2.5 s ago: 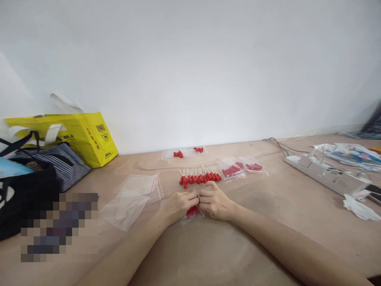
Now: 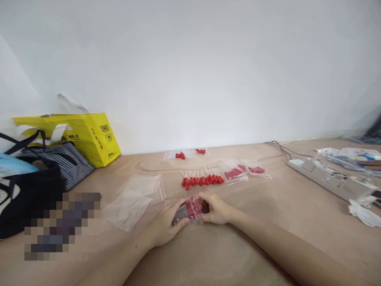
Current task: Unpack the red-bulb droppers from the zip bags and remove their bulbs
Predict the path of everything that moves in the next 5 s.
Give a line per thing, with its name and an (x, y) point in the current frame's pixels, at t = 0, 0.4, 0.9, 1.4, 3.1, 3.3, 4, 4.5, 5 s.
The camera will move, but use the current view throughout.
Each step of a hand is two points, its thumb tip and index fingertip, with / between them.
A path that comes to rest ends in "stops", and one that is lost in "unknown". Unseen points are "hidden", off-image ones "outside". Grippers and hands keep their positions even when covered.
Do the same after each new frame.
bunch of red-bulb droppers: (193, 208) (195, 208) (203, 197) (221, 186) (173, 183) (175, 184) stops
bunch of red-bulb droppers: hidden hidden hidden (190, 203) (190, 203) (190, 203) (190, 203) (195, 210) (214, 196)
left hand: (186, 219)/(189, 201) (187, 218)/(190, 201) (184, 216)/(188, 201) (182, 215)/(187, 202) (178, 173)/(176, 173) (178, 176)/(175, 180) (184, 213)/(188, 204) (186, 218)/(191, 206) (186, 218)/(190, 206)
right hand: (197, 221)/(196, 209) (199, 217)/(199, 208) (208, 198)/(208, 192) (223, 186)/(225, 182) (212, 196)/(208, 196) (211, 199)/(209, 202) (203, 205)/(197, 199) (201, 215)/(202, 207) (219, 197)/(219, 192)

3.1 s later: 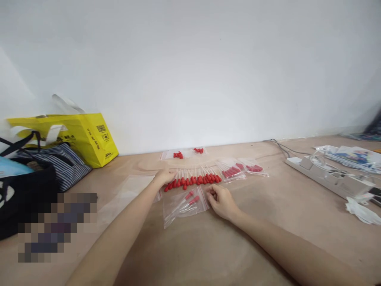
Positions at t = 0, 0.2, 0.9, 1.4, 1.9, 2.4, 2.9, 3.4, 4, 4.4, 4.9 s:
clear zip bag: (185, 206) (186, 206) (186, 208) (188, 211) (189, 208) (184, 212) (181, 217) (153, 193) (139, 193) stops
clear zip bag: (230, 172) (230, 172) (230, 172) (230, 172) (230, 172) (230, 172) (230, 172) (230, 172) (230, 172) (217, 180) (188, 216)
bunch of red-bulb droppers: (186, 203) (186, 203) (186, 203) (191, 209) (210, 195) (207, 167) (197, 176) stops
left hand: (176, 173)/(174, 172) (176, 176)/(172, 180) (180, 213)/(184, 204) (182, 218)/(187, 206) (182, 218)/(187, 206) (176, 223)/(173, 205) (170, 226)/(167, 211) (146, 191)/(142, 188) (138, 192)/(136, 190) (156, 193)/(156, 188) (190, 228)/(197, 209)
right hand: (208, 196)/(205, 196) (208, 198)/(205, 201) (200, 205)/(194, 199) (198, 215)/(199, 207) (215, 196)/(216, 191) (210, 169)/(209, 166) (197, 180)/(193, 180) (225, 175)/(225, 174) (232, 169)/(237, 171) (223, 171)/(224, 170) (201, 197)/(200, 193)

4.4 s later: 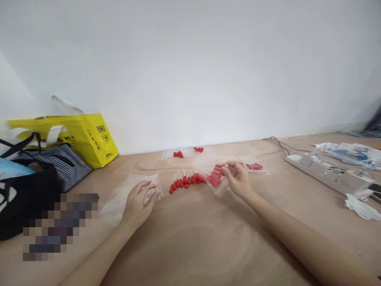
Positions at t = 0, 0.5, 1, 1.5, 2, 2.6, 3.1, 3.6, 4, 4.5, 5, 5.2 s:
clear zip bag: (217, 178) (189, 214) (187, 210) (188, 211) (190, 213) (187, 215) (189, 213) (188, 214) stops
left hand: (156, 192)/(157, 188) (191, 226)/(197, 207) (193, 217)/(194, 201) (193, 209)/(197, 199) (196, 199)/(201, 205) (190, 197)/(196, 202) (190, 225)/(193, 199) (189, 226)/(193, 200) (189, 224)/(191, 201) (190, 223)/(192, 202) stops
right hand: (222, 169)/(224, 168) (201, 195)/(200, 191) (208, 202)/(206, 204) (206, 204)/(201, 205) (206, 203)/(203, 206) (207, 199)/(208, 206) (206, 203)/(196, 205) (200, 207)/(194, 204) (202, 212)/(193, 201) (198, 221)/(195, 211) (203, 226)/(202, 215) (203, 222)/(203, 213)

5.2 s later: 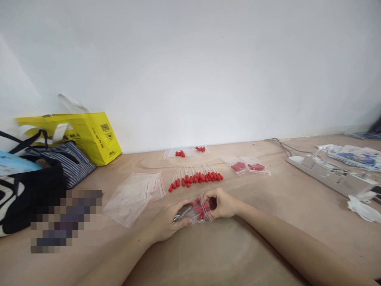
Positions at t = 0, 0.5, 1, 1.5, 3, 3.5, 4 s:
bunch of red-bulb droppers: (198, 211) (200, 209) (205, 207) (213, 204) (172, 179) hidden hidden
left hand: (192, 220)/(195, 202) (193, 226)/(195, 202) (193, 227)/(195, 201) (192, 226)/(195, 200) (177, 167)/(175, 172) unknown
right hand: (205, 220)/(205, 211) (206, 216)/(206, 209) (212, 219)/(205, 207) (221, 210)/(214, 201) (207, 183)/(213, 188) (208, 188)/(213, 191) (208, 190)/(211, 193)

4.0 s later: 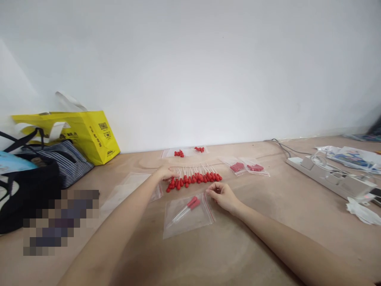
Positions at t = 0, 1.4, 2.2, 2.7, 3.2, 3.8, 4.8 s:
clear zip bag: (189, 214) (190, 214) (191, 213) (191, 213) (191, 212) (191, 211) (142, 185)
pair of red-bulb droppers: (188, 208) (188, 208) (195, 212) (206, 208) (215, 204) (226, 175) (224, 175)
right hand: (206, 191)/(210, 194) (202, 205)/(199, 205) (200, 219)/(203, 211) (216, 212)/(214, 204) (220, 211)/(217, 205) (223, 174)/(228, 178) (236, 172)/(235, 171)

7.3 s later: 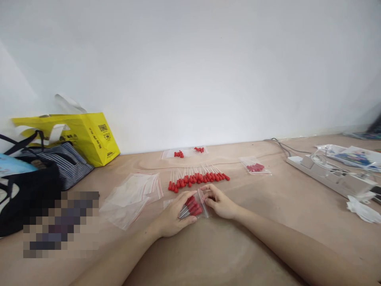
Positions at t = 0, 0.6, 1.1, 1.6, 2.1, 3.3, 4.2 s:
clear zip bag: (190, 208) (189, 215) (189, 215) (189, 215) (189, 216) (190, 211) (191, 210)
bunch of red-bulb droppers: hidden hidden hidden hidden hidden (195, 210) (209, 200)
left hand: (195, 217)/(198, 194) (197, 198)/(203, 202) (196, 197)/(198, 204) (194, 198)/(196, 207) (196, 199)/(197, 209) (185, 224)/(192, 202) (186, 221)/(189, 201)
right hand: (205, 202)/(200, 193) (205, 207)/(204, 195) (205, 204)/(203, 207) (204, 206)/(203, 210) (206, 204)/(204, 211) (201, 218)/(199, 209) (217, 203)/(217, 194)

